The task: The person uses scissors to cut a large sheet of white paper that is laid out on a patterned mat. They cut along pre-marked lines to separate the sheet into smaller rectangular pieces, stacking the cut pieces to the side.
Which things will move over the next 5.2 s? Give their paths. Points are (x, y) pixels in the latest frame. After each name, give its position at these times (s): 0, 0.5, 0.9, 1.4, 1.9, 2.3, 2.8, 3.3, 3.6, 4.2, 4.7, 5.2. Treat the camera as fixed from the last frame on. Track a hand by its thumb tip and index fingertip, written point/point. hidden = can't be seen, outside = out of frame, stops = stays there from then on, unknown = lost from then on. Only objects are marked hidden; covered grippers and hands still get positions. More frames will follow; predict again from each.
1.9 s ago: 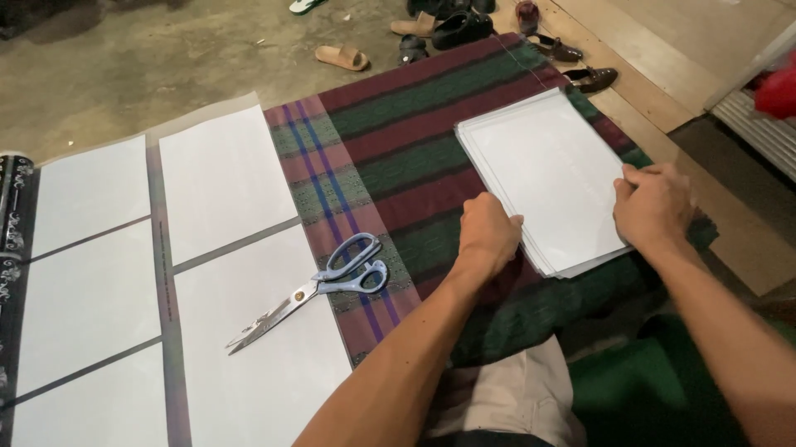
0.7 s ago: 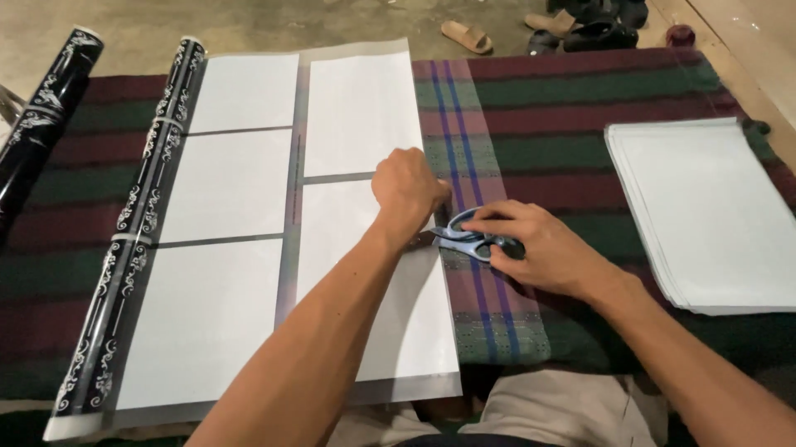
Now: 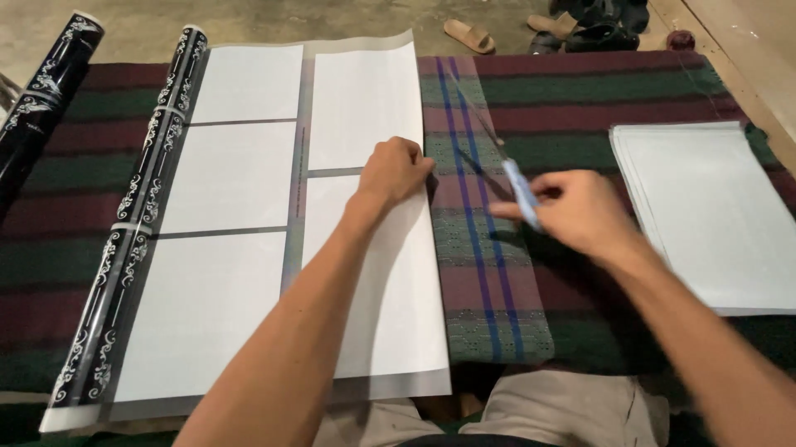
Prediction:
blue-handled scissors: (504, 155) (428, 133) (428, 132) (515, 112) (537, 110) (554, 140) (551, 126) (553, 130) (549, 121) (550, 131) (551, 113) (481, 216)
large laminated sheet with white panels: (298, 211) (293, 209) (298, 204) (379, 163) (410, 144) (408, 137) (409, 127) (407, 122) (409, 116) (409, 115) (409, 102) (409, 112)
black patterned film roll: (139, 196) (139, 196) (146, 203) (240, 153) (277, 126) (274, 133) (278, 117) (275, 112) (276, 105) (277, 106) (276, 94) (275, 114)
left hand: (430, 164)/(416, 180) (297, 162)/(296, 166) (152, 240)/(114, 204) (248, 186)/(222, 159) (285, 160)/(263, 134) (284, 208)/(253, 158) (285, 188)/(257, 145) (283, 191)/(251, 155) (286, 180)/(251, 146) (276, 191)/(261, 149) (293, 177)/(264, 122) (409, 234)/(411, 199)
right hand: (521, 214)/(516, 203) (422, 185)/(429, 179) (420, 176)/(432, 172) (503, 160)/(516, 152) (534, 165)/(549, 150) (536, 187)/(566, 184) (535, 168)/(561, 164) (531, 172)/(563, 168) (529, 160)/(560, 155) (529, 172)/(561, 167) (531, 156)/(567, 146) (483, 223)/(502, 265)

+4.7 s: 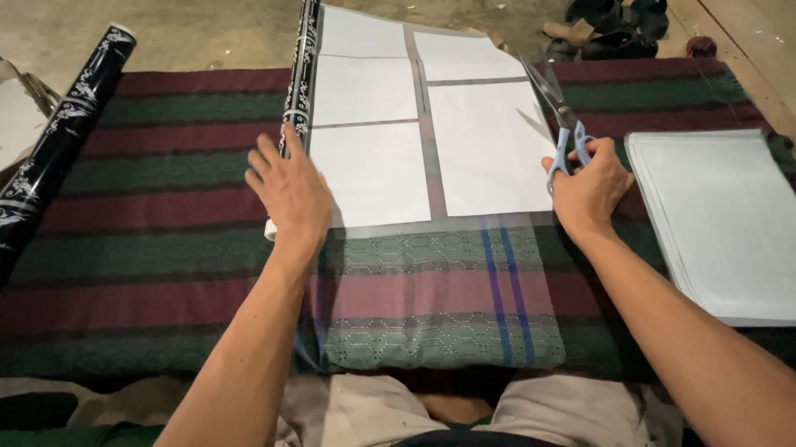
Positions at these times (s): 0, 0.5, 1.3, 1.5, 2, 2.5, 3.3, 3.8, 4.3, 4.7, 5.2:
blue-handled scissors: (566, 120) (495, 223) (500, 291) (482, 286) (469, 318) (463, 297) (458, 289) (452, 288) (451, 287) (450, 286) (442, 283)
large laminated sheet with white panels: (425, 110) (426, 117) (430, 124) (430, 128) (430, 134) stops
black patterned film roll: (297, 102) (294, 129) stops
left hand: (311, 181)/(285, 128) (422, 238)/(426, 204) (431, 234)/(432, 225) (432, 235)/(433, 226) (431, 233)/(432, 224) (431, 236)/(434, 226) (428, 233)/(435, 230) (427, 232)/(434, 231) (427, 232)/(435, 230) (426, 231)/(435, 230) (419, 227)/(425, 226)
right hand: (546, 163)/(582, 153) (497, 228)/(515, 270) (500, 292)/(520, 337) (472, 297)/(484, 343) (447, 319)/(464, 375) (439, 298)/(453, 346) (431, 293)/(442, 337) (423, 294)/(440, 335) (430, 293)/(437, 333) (423, 291)/(437, 333) (420, 290)/(431, 330)

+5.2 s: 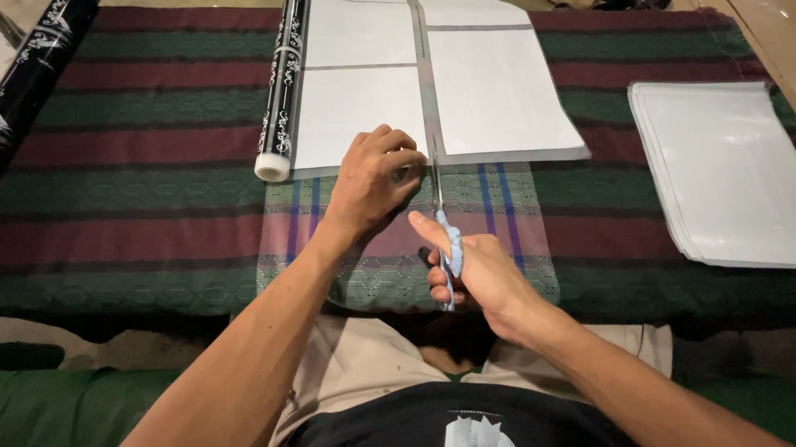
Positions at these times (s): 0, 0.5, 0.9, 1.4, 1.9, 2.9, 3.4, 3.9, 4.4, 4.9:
blue-handled scissors: (440, 214) (445, 209) (448, 207) (447, 206) (449, 205) (451, 211) (450, 199) (447, 182) (447, 171) (444, 155)
right hand: (417, 219)/(427, 263) (418, 213)/(433, 257) (419, 211)/(436, 258) (418, 211)/(433, 255) (422, 210)/(439, 255) (423, 218)/(441, 258) (424, 202)/(441, 245) (423, 182)/(441, 224) (422, 165)/(439, 210) (419, 148)/(432, 193)

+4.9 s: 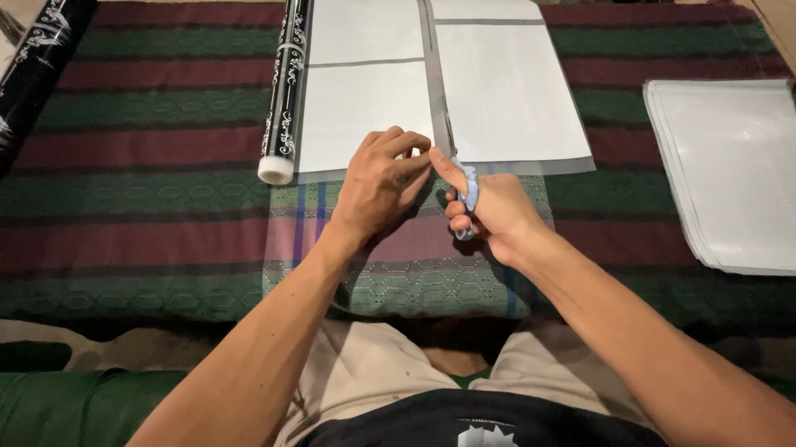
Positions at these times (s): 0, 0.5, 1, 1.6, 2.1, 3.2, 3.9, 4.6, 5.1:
blue-handled scissors: (455, 159) (452, 142) (450, 134) (448, 118) (447, 119) (444, 111) (441, 87) (441, 74) (441, 66)
large laminated sheet with white panels: (434, 62) (431, 60) (431, 59) (429, 57) (429, 51) (427, 42) (425, 40) stops
left hand: (429, 162)/(434, 167) (426, 158)/(436, 154) (427, 157)/(434, 156) (428, 158)/(433, 156) (430, 155)/(432, 156) (426, 149)/(427, 153) stops
right hand: (429, 151)/(443, 197) (428, 137)/(445, 183) (425, 126)/(439, 176) (424, 107)/(439, 159) (423, 110)/(438, 161) (419, 102)/(433, 151) (416, 78)/(434, 142) (416, 60)/(434, 114) (415, 54)/(433, 102)

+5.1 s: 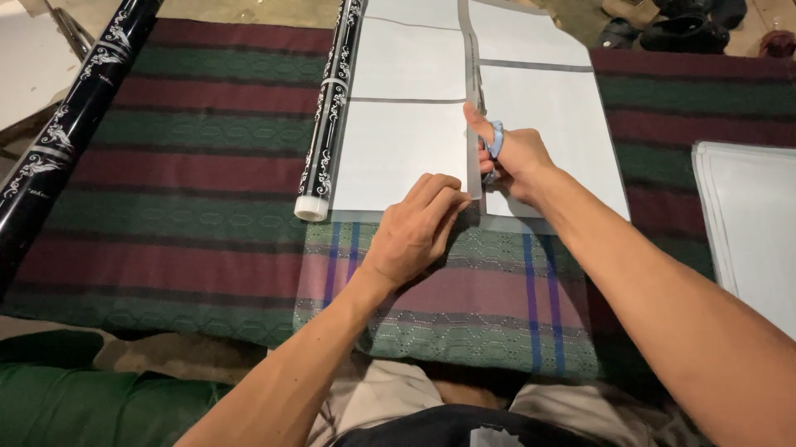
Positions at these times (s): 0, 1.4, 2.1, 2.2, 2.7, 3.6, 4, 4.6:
blue-handled scissors: (485, 118) (480, 93) (479, 87) (479, 86) (478, 86) (480, 81) (481, 77) (500, 147)
large laminated sheet with white panels: (471, 97) (457, 100) (455, 98) (456, 96) (456, 97) (455, 98) (456, 97) (467, 104)
left hand: (464, 204)/(462, 208) (463, 205)/(455, 205) (465, 204)/(452, 207) (465, 204)/(454, 207) (464, 205)/(459, 209) (466, 206)/(450, 212) (467, 207)/(451, 211) (471, 219)/(459, 214)
right hand: (460, 106)/(473, 150) (460, 77)/(478, 115) (458, 71)/(478, 110) (456, 73)/(476, 109) (457, 73)/(469, 118) (456, 67)/(479, 102) (459, 64)/(478, 97) (498, 172)/(501, 198)

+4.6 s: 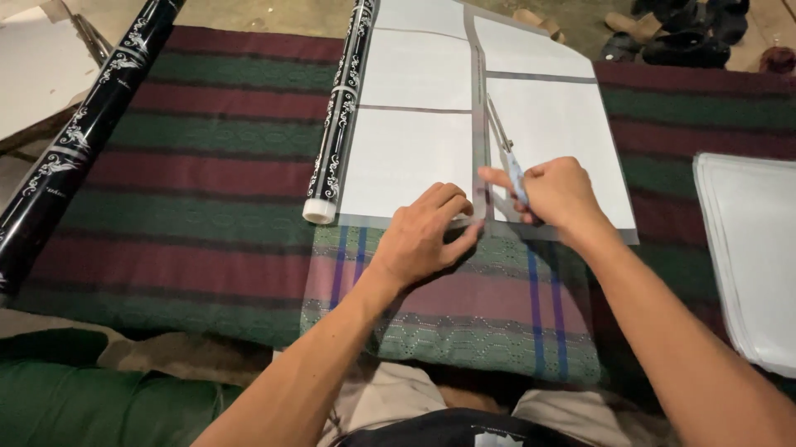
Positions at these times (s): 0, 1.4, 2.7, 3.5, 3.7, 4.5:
blue-handled scissors: (507, 154) (513, 179) (533, 144) (521, 132) (513, 141) (509, 177)
large laminated sheet with white panels: (476, 112) (481, 125) (483, 122) (474, 160) (474, 159) (472, 183)
black patterned film roll: (341, 98) (341, 98) (346, 98) (326, 121) (325, 125) (314, 143)
left hand: (479, 223)/(467, 218) (479, 231)/(474, 205) (350, 145)/(352, 115) (343, 142)/(337, 121) (335, 158)/(335, 124) (319, 186)/(322, 147)
right hand: (505, 178)/(507, 204) (510, 221)/(515, 228) (525, 187)/(545, 176) (495, 180)/(534, 165) (483, 185)/(525, 169) (480, 218)/(530, 199)

